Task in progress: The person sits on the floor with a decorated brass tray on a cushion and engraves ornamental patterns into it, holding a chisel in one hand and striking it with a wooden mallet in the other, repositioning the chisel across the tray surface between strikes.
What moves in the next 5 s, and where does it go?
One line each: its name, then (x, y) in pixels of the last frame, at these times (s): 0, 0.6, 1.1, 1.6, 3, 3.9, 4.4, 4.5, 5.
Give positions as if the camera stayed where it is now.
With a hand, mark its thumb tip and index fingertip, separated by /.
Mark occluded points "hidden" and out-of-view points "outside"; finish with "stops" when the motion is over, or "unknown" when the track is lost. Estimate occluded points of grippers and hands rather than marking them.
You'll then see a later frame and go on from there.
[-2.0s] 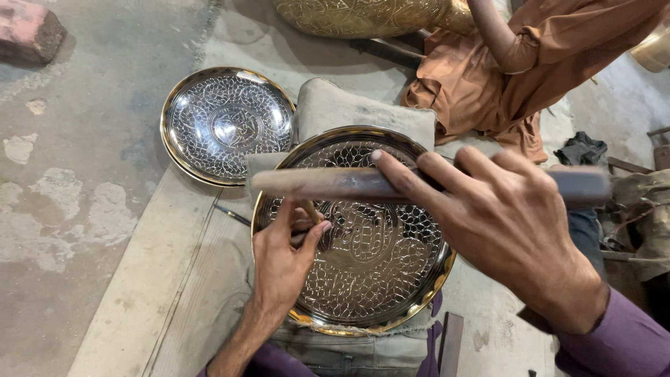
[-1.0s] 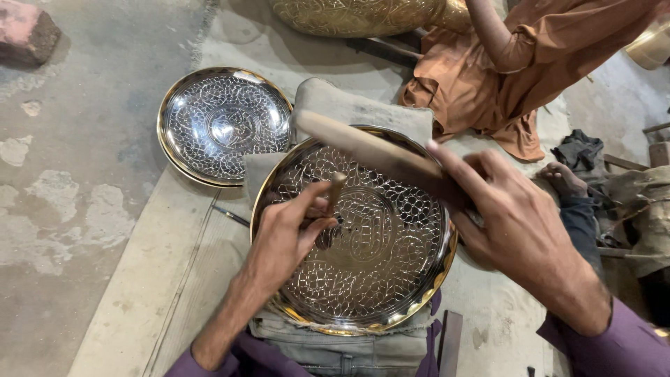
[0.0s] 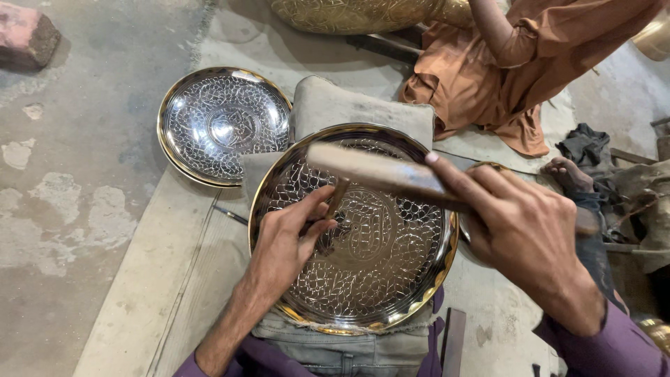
long wooden mallet stick: (445, 188) (433, 182) (433, 176) (414, 179) (415, 193) (422, 184) (481, 236) (445, 253) (457, 273)
small engraving chisel: (336, 201) (327, 203) (329, 205) (309, 212) (299, 228) (327, 208) (361, 224) (366, 229) (371, 236)
left hand: (328, 222)/(331, 184) (327, 226)/(322, 191) (323, 229)/(325, 193) (319, 227)/(310, 204) (317, 233)/(297, 216) (332, 229)/(327, 202) (340, 243)/(363, 212) (339, 245)/(369, 218) (337, 246)/(376, 223)
right hand: (459, 209)/(438, 156) (460, 214)/(444, 148) (463, 205)/(446, 157) (444, 190)/(413, 151) (435, 201)/(381, 162) (455, 206)/(439, 158) (463, 273)/(485, 226) (459, 296)/(475, 250) (456, 312)/(484, 273)

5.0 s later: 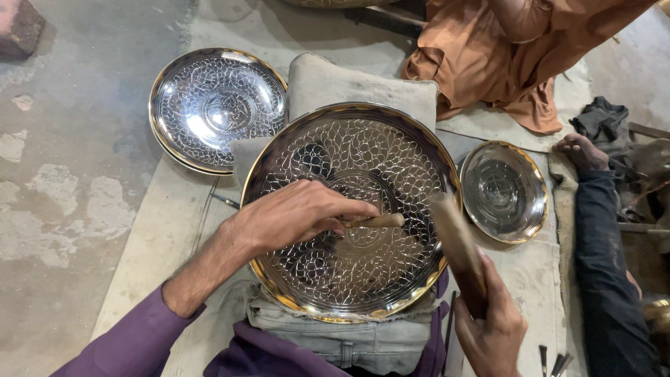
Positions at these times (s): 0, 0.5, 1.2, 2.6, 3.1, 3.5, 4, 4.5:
long wooden mallet stick: (462, 257) (446, 258) (425, 175) (429, 175) (424, 184) (460, 190) (453, 200) (466, 190)
small engraving chisel: (372, 221) (374, 218) (314, 202) (330, 205) (318, 211) (310, 210) (307, 225) (252, 207)
left hand: (337, 233)/(377, 208) (342, 218)/(376, 203) (323, 220)/(310, 187) (328, 226)/(327, 190) (327, 230)/(316, 197) (323, 229)/(309, 198) (321, 229)/(306, 215) (276, 219)/(242, 194)
right hand: (461, 295)/(490, 256) (461, 305)/(473, 261) (459, 214)/(452, 159) (464, 212)/(455, 161) (464, 212)/(443, 153) (455, 208)/(427, 157) (450, 193)/(402, 162) (458, 236)/(483, 207)

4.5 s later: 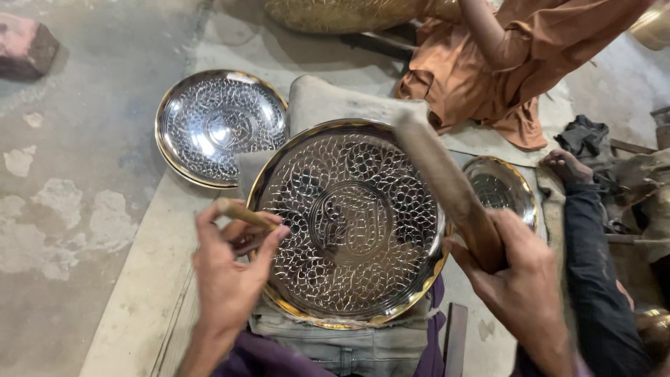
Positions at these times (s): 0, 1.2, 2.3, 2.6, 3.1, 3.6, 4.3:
long wooden mallet stick: (459, 201) (529, 271) (472, 238) (505, 235) (479, 254) (488, 257) (460, 259)
small engraving chisel: (254, 219) (382, 219) (395, 227) (397, 227) (401, 235) stops
left hand: (277, 230)/(245, 207) (372, 232)/(392, 205) (375, 242)/(403, 218) (375, 242)/(402, 215) (372, 248)/(404, 226) (371, 248)/(407, 221) (376, 249)/(408, 228)
right hand: (453, 246)/(474, 217) (436, 294)/(449, 289) (486, 277)/(500, 252) (477, 277)/(497, 249) (473, 284)/(487, 263) (479, 291)/(496, 269) (453, 295)/(471, 268)

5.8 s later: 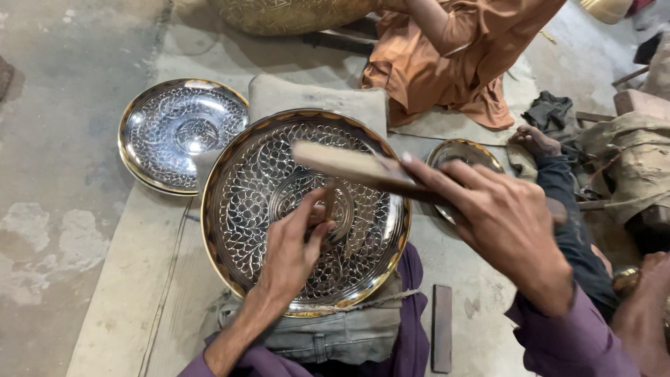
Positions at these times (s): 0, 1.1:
small engraving chisel: (329, 204) (315, 217)
left hand: (325, 220)/(328, 193) (326, 222)/(313, 209)
right hand: (435, 209)/(412, 154) (416, 191)/(387, 155)

